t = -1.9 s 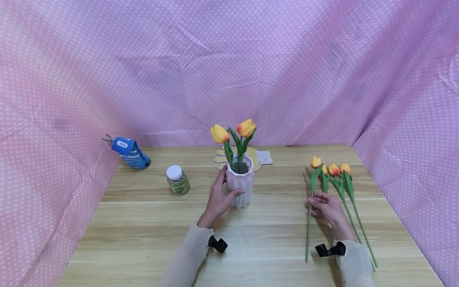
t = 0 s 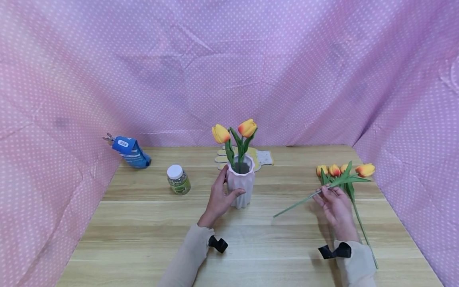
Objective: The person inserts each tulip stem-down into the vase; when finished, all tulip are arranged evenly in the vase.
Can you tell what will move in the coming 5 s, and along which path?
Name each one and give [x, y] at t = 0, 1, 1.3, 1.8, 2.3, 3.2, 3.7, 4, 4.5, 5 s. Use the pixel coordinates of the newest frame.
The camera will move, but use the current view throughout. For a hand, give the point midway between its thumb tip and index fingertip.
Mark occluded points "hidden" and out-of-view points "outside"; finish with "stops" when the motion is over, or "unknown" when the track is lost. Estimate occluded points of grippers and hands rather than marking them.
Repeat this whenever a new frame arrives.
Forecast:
yellow-orange artificial tulip: [331, 185] [348, 170] [347, 162] [343, 151] [329, 141] [308, 136] [302, 140] [296, 144] [285, 147] [267, 153]
right hand: [326, 189] [341, 171] [341, 162] [337, 152] [322, 141] [297, 137] [288, 142] [282, 146] [271, 151] [257, 158]

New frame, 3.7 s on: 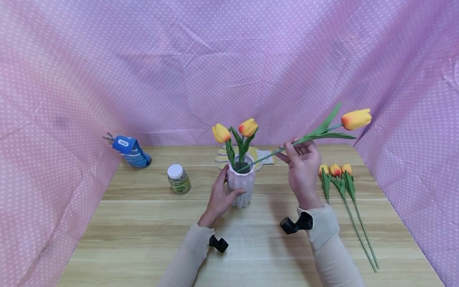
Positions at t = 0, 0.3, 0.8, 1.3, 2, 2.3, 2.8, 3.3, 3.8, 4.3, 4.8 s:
yellow-orange artificial tulip: [303, 140] [298, 144] [286, 147] [268, 153] [254, 161] stops
right hand: [289, 142] [283, 146] [272, 151] [258, 158] [258, 163] [260, 161] [274, 163] [298, 170] [322, 177] [332, 185] [332, 194]

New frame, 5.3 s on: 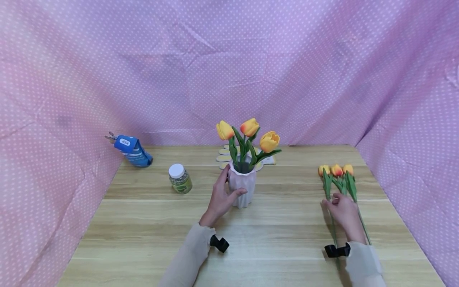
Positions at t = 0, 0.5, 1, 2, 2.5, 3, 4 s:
right hand: [330, 200] [329, 202] [330, 203] [326, 208] [323, 205] [317, 203] [324, 194]

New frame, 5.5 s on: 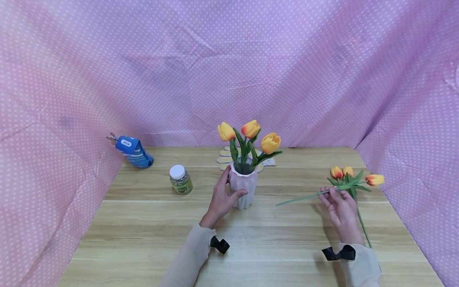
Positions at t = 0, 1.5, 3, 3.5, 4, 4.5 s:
yellow-orange artificial tulip: [336, 189] [339, 171] [323, 153] [316, 153] [308, 155] [302, 158]
right hand: [333, 190] [337, 172] [316, 152] [308, 152] [295, 157] [285, 159]

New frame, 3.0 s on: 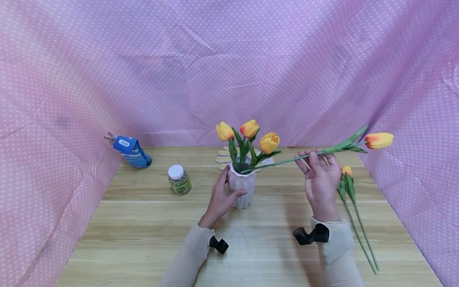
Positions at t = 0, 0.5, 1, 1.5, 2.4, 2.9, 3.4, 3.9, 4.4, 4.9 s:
yellow-orange artificial tulip: [322, 153] [315, 152] [307, 155] [301, 158] [287, 162] [270, 164] [251, 169] stops
right hand: [315, 152] [307, 152] [294, 156] [284, 159] [271, 164] [264, 166] [265, 167] [275, 170] [295, 171] [324, 176]

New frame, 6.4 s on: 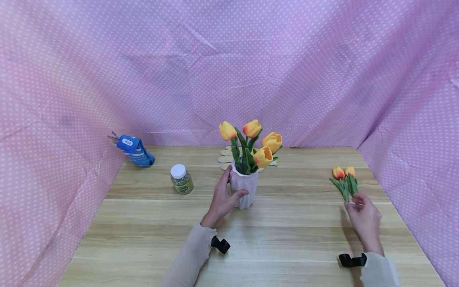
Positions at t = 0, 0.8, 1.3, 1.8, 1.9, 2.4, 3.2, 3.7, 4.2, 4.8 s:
yellow-orange artificial tulip: [347, 200] [347, 200] [345, 202] [345, 202] [345, 202] [343, 202] [335, 198] [334, 196] [335, 193] [338, 190]
right hand: [352, 201] [353, 209] [350, 212] [350, 212] [350, 212] [347, 212] [332, 207] [330, 204] [330, 200] [333, 196]

